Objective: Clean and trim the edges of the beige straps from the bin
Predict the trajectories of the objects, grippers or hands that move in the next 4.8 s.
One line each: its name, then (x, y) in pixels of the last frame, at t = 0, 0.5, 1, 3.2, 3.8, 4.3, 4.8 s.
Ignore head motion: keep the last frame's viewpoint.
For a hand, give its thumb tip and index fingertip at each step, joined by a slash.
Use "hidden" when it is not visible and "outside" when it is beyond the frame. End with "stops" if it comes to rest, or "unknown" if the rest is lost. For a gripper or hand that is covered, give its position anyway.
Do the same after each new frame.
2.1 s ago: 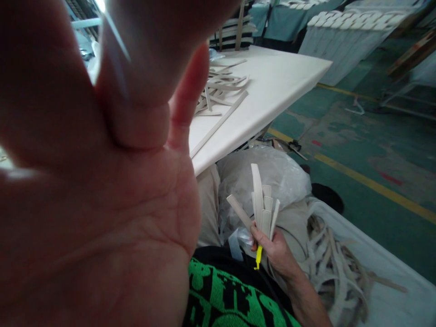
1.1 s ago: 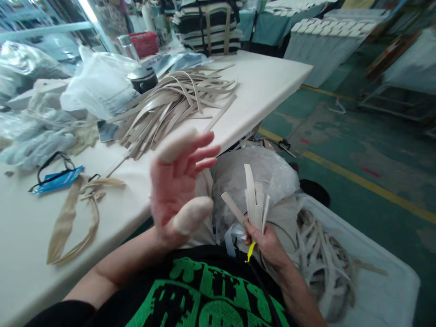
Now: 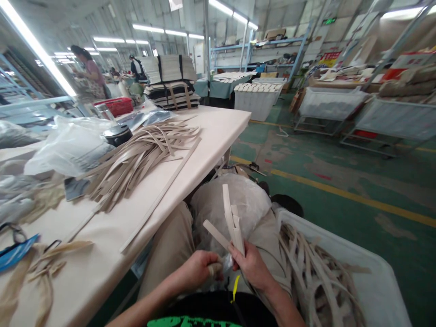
bunch of beige straps: (234, 232) (247, 225) hidden hidden hidden (233, 217) (229, 219)
clear plastic sleeve: (227, 265) (223, 249) (199, 220) (199, 212) (203, 219) (213, 208) (214, 210)
left hand: (219, 270)/(222, 278) (218, 258)/(214, 264) (200, 220)/(204, 221) (211, 227)/(218, 231) (201, 216)/(206, 219) (216, 218)/(218, 224) (222, 228)/(225, 233)
right hand: (229, 246)/(230, 252) (240, 236)/(238, 240) unknown

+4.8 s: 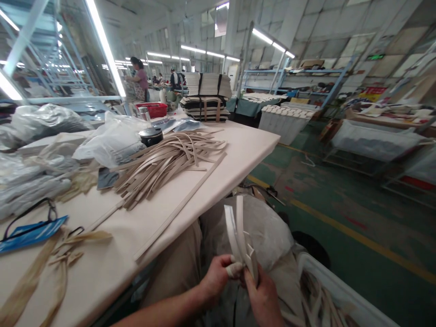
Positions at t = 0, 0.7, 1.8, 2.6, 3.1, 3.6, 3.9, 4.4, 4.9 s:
bunch of beige straps: (247, 252) (239, 259) (248, 260) (243, 257) (242, 258) (229, 266) (231, 275) outside hidden
clear plastic sleeve: (232, 236) (223, 239) (223, 240) (228, 244) hidden hidden hidden outside hidden
left hand: (240, 261)/(242, 268) (226, 240)/(230, 244) (228, 246)/(229, 254) (235, 254)/(240, 262) (235, 256)/(240, 258) (224, 251)/(226, 249) (214, 234)/(216, 234) (219, 239)/(227, 241) (227, 253)/(230, 251)
right hand: (243, 268)/(240, 269) (241, 275)/(239, 278) (243, 271)/(238, 275) (237, 268)/(235, 274) (237, 268)/(234, 272) (232, 283)/(228, 283) (241, 300)/(235, 296) outside unknown

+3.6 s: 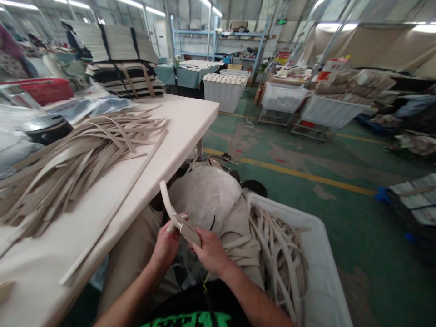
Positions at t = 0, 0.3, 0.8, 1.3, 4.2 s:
bunch of beige straps: (187, 231) (190, 236) (345, 218) outside (229, 215)
clear plastic sleeve: hidden hidden (314, 214) (412, 248) hidden
left hand: (179, 221)/(183, 218) (167, 212)/(171, 211) (176, 213)/(185, 212) (184, 221)/(189, 218) (194, 241)/(191, 242)
right hand: (191, 242)/(188, 244) (200, 250)/(195, 250) (313, 215)/(313, 215) (408, 263)/(415, 267) (225, 224)/(225, 230)

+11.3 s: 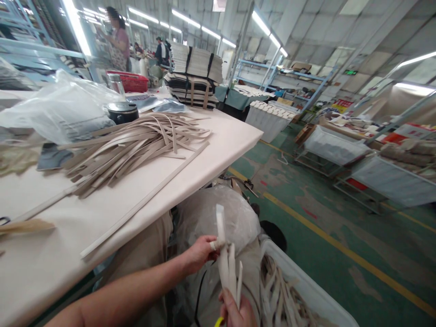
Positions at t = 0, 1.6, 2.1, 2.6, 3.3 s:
clear plastic sleeve: (221, 224) (219, 236) (209, 231) (203, 231) (206, 243)
left hand: (226, 242)/(225, 249) (224, 252)/(226, 258) (219, 247)/(222, 249) (212, 249)/(216, 252) (215, 257)/(220, 264)
right hand: (226, 285)/(218, 301) (229, 281)/(227, 277) unknown

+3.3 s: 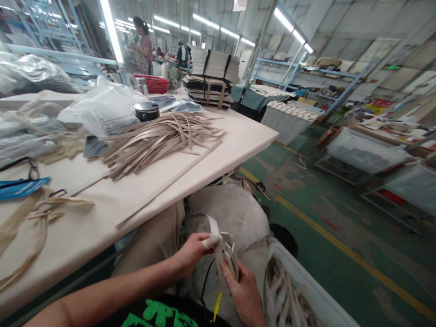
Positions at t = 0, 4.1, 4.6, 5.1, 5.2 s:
bunch of beige straps: (228, 257) (243, 260) (242, 259) (256, 259) (259, 260)
clear plastic sleeve: hidden hidden (208, 262) (226, 254) (222, 253)
left hand: (222, 242)/(227, 249) (212, 266)/(205, 263) (211, 261)/(206, 264) (226, 249)/(223, 253) (221, 253)/(221, 253)
right hand: (222, 260)/(221, 270) (239, 261)/(238, 262) (239, 263)/(238, 261) (247, 260)/(242, 263) (247, 260)/(240, 259)

